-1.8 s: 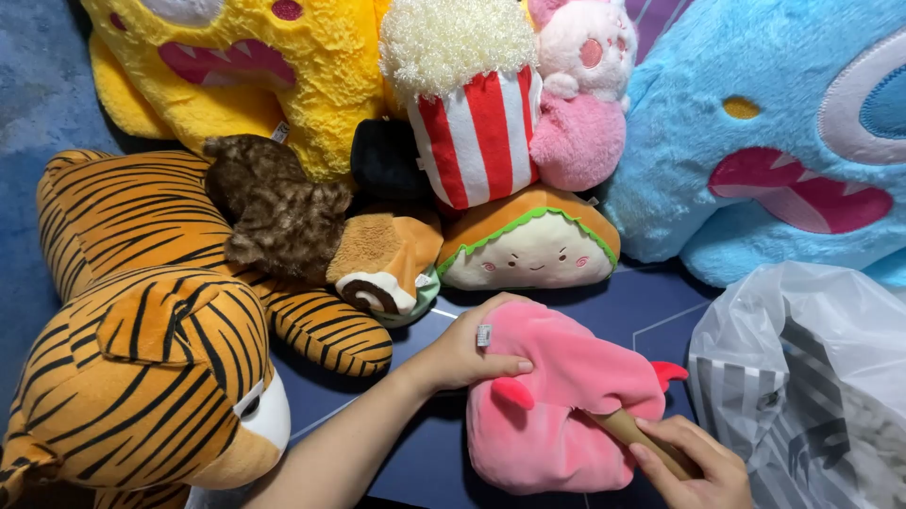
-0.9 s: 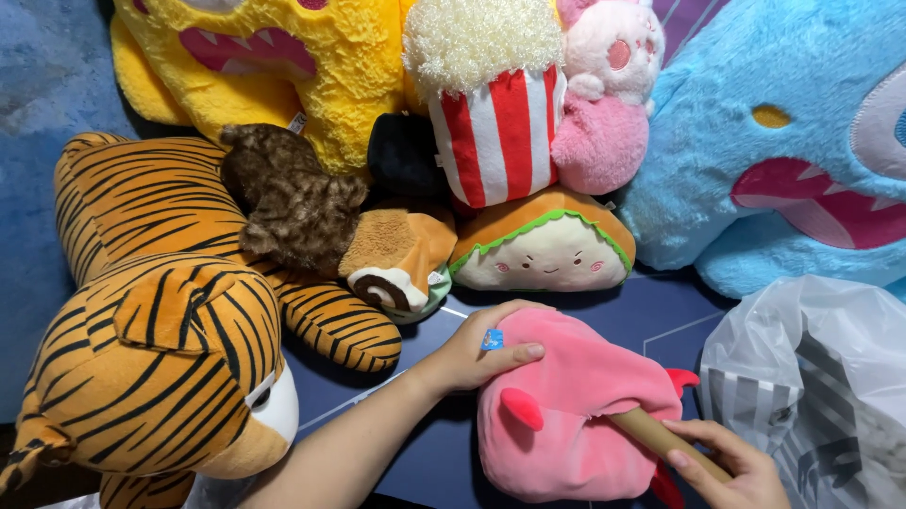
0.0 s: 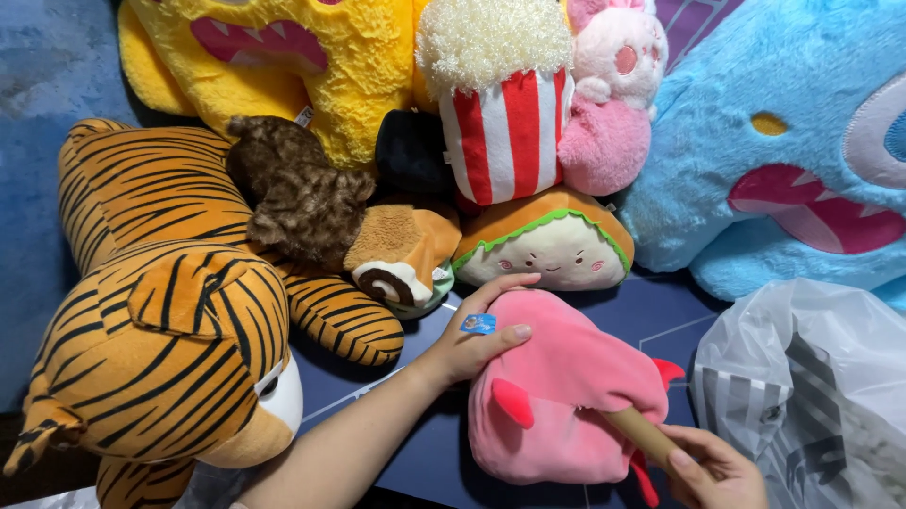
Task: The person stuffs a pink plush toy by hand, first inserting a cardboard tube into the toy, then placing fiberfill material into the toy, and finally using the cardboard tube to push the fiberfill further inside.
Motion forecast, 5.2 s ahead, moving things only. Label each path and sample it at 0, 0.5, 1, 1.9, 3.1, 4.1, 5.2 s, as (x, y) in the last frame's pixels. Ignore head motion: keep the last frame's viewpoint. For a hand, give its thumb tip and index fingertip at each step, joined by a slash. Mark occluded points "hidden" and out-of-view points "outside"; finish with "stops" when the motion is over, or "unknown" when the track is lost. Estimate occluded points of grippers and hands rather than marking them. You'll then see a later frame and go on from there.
pink plush toy with red limbs: (563, 389) (575, 408) (552, 412) (618, 378) (576, 384) (576, 388) (564, 397)
brown cardboard tube: (646, 437) (661, 438) (605, 451) (745, 447) (622, 402) (672, 440) (644, 449)
left hand: (524, 335)/(535, 280) (533, 366)/(550, 324) (534, 360)/(552, 293) (532, 383)/(569, 317) (521, 316)/(542, 307) (511, 300)/(532, 301) (487, 308)/(509, 326)
right hand: (676, 457)/(666, 432) (656, 457)/(660, 427) (616, 463)/(616, 441) (761, 479)/(767, 451) (637, 414)/(630, 398) (713, 481)/(710, 451) (683, 481)/(678, 455)

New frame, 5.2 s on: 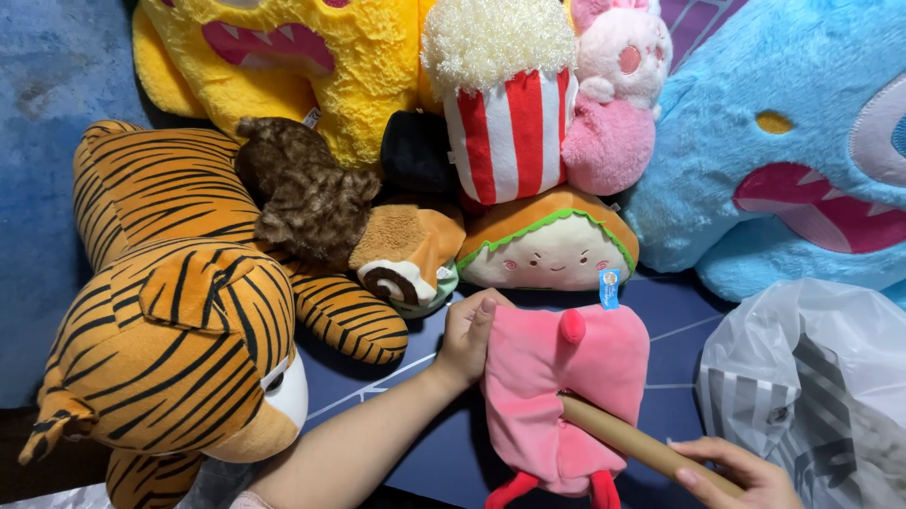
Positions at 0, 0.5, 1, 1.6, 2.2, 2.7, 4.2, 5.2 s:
pink plush toy with red limbs: (566, 393) (567, 386) (550, 376) (556, 378) (566, 375) (591, 377) (611, 381) (601, 386)
brown cardboard tube: (644, 448) (657, 449) (584, 427) (635, 455) (637, 438) (714, 446) (704, 450) (710, 436)
left hand: (491, 304)/(512, 323) (482, 312)/(522, 303) (476, 299)/(512, 285) (471, 285)/(502, 301) (491, 296)/(507, 309) (531, 327)/(543, 292) (545, 373)/(573, 306) (549, 366)/(570, 313)
right hand: (682, 480)/(678, 454) (686, 482)/(684, 454) (594, 458)/(601, 435) (671, 485)/(665, 458) (653, 463)/(662, 439) (761, 498)/(774, 472) (729, 490)/(741, 463) (746, 481)/(750, 452)

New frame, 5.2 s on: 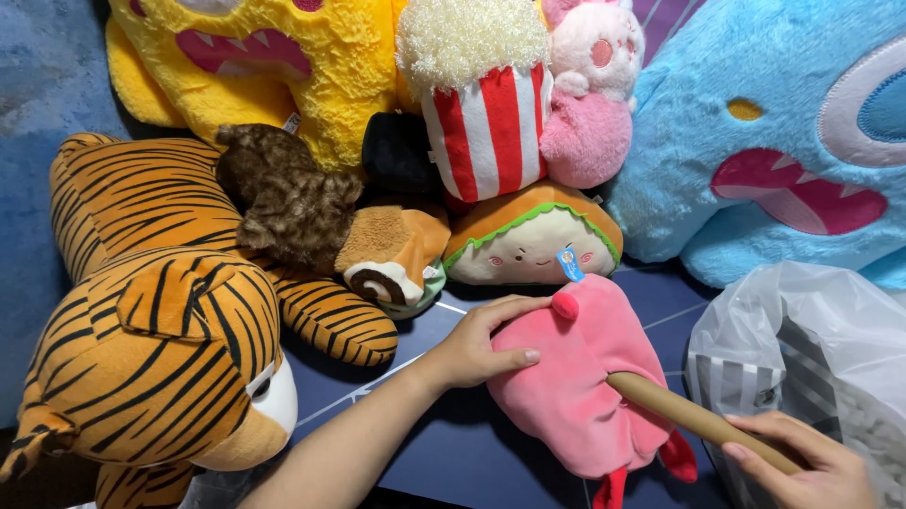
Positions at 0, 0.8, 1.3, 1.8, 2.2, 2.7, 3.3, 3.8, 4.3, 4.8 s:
pink plush toy with red limbs: (583, 376) (566, 388) (569, 391) (560, 389) (571, 389) (570, 399) (575, 389) stops
brown cardboard tube: (697, 420) (656, 423) (645, 413) (657, 423) (653, 422) (644, 421) (647, 421) (636, 404) (673, 415) (639, 423)
left hand: (532, 360)/(551, 306) (521, 329)/(534, 302) (534, 357)/(550, 317) (519, 338)/(525, 300) (531, 340)/(531, 316) (538, 347)/(537, 308) (534, 331)/(527, 311) (537, 343)/(535, 327) (523, 331)/(545, 297) (538, 344)/(551, 317)
right hand: (732, 462)/(735, 433) (669, 445)/(670, 418) (658, 435)/(661, 411) (677, 457)/(678, 423) (663, 452)/(667, 418) (659, 433)/(647, 413) (659, 448)/(666, 425) (651, 419)/(645, 402) (716, 439)/(704, 417) (643, 444)/(646, 421)

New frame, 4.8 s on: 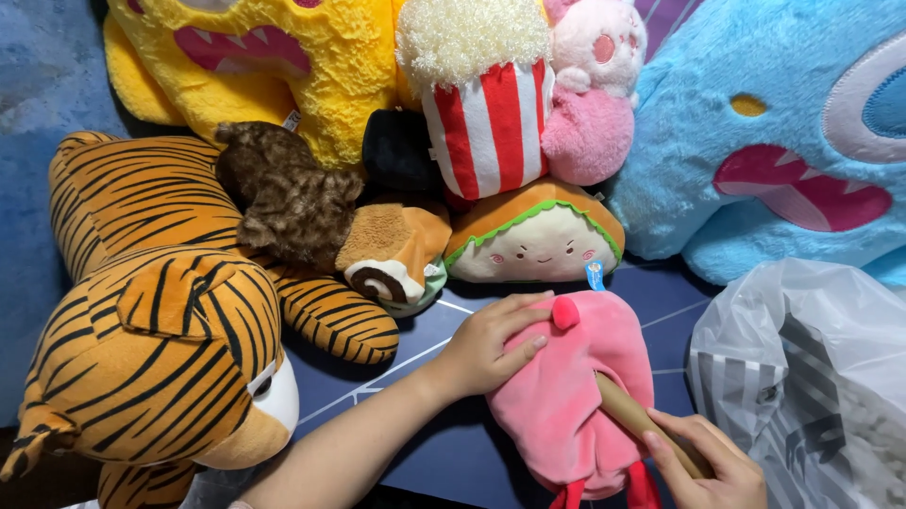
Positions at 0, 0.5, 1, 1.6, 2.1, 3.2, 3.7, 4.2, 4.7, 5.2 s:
pink plush toy with red limbs: (575, 390) (576, 388) (584, 384) (589, 385) (581, 398) (592, 392) (593, 392) (572, 381) (564, 376) (590, 390)
brown cardboard tube: (643, 423) (688, 422) (672, 420) (705, 422) (638, 440) (663, 417) (709, 435) (627, 424) (554, 402) (683, 420)
left hand: (541, 342)/(554, 316) (534, 336)/(542, 296) (535, 345)/(547, 303) (536, 338)/(539, 295) (539, 340)/(553, 302) (538, 332)/(556, 323) (539, 328)/(547, 300) (514, 299)/(529, 298) (507, 296)/(526, 297) (534, 321)/(555, 307)
right hand: (648, 443)/(650, 421) (714, 449)/(715, 424) (683, 444)/(683, 417) (736, 458)/(736, 427) (642, 462)/(649, 438) (679, 440)/(681, 419) (759, 461)/(754, 445) (656, 437)/(667, 428) (533, 483)/(573, 498) outside/(736, 505)

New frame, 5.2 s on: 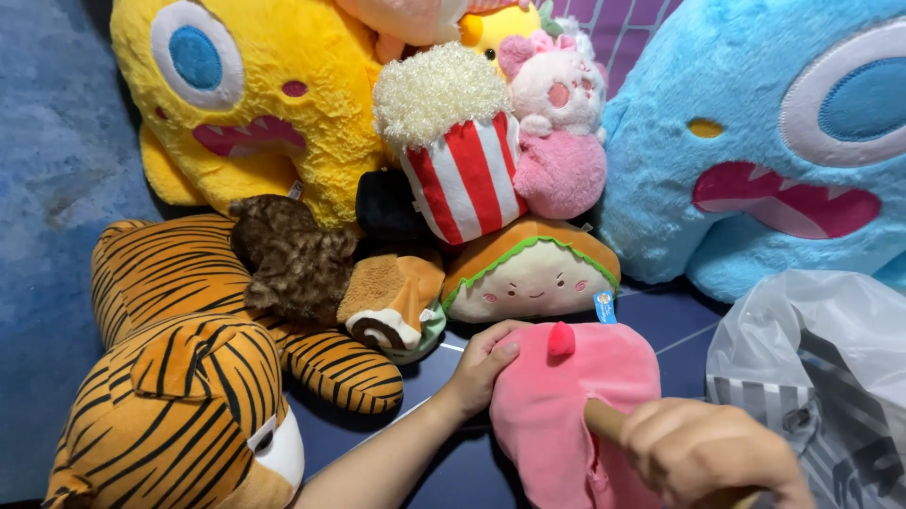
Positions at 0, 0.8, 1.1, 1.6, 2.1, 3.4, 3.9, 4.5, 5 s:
pink plush toy with red limbs: (576, 413) (582, 404) (588, 411) (581, 396) (584, 395) (587, 391) (606, 411) (580, 417) (568, 417)
brown cardboard tube: (623, 430) (568, 407) (651, 422) (558, 415) (657, 398) (602, 358) (691, 410) (582, 432) (575, 398)
left hand: (516, 348)/(537, 333) (531, 346)/(553, 332) (528, 337)/(548, 329) (523, 336)/(542, 321) (517, 334)/(534, 304) (532, 357)/(547, 333) (527, 347)/(535, 307) (515, 355)/(532, 324) (512, 340)/(539, 328)
right hand: (752, 499)/outside (563, 479)/(573, 494) (800, 480)/(765, 485) (550, 498)/(568, 505) (818, 459)/(803, 467) (639, 412)/(634, 412) (805, 440)/(830, 468) (651, 469)/(670, 502) (642, 482)/(639, 480)

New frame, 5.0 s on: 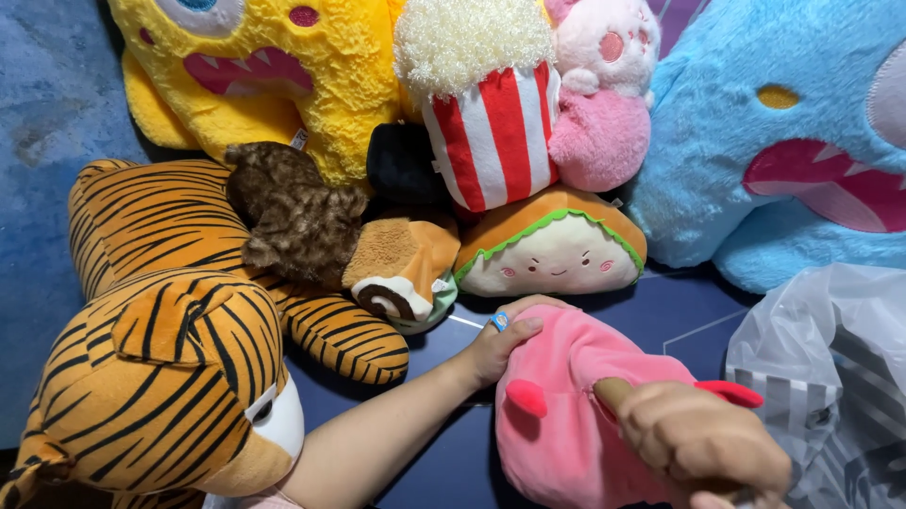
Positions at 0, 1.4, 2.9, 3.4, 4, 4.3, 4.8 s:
pink plush toy with red limbs: (592, 407) (602, 393) (613, 423) (600, 417) (618, 390) (648, 373) (616, 374)
brown cardboard tube: (617, 396) (586, 411) (722, 445) (660, 434) (745, 433) (699, 420) (759, 415)
left hand: (536, 323)/(565, 312) (530, 308)/(546, 311) (564, 361)/(573, 329) (519, 313)/(555, 303) (552, 323)/(570, 314) (552, 363)/(576, 361) (540, 349)/(559, 342)
right hand: (698, 500)/(687, 493) (600, 468)/(599, 483) outside/(892, 447) (774, 477)/outside (805, 485)/(796, 501) outside outside

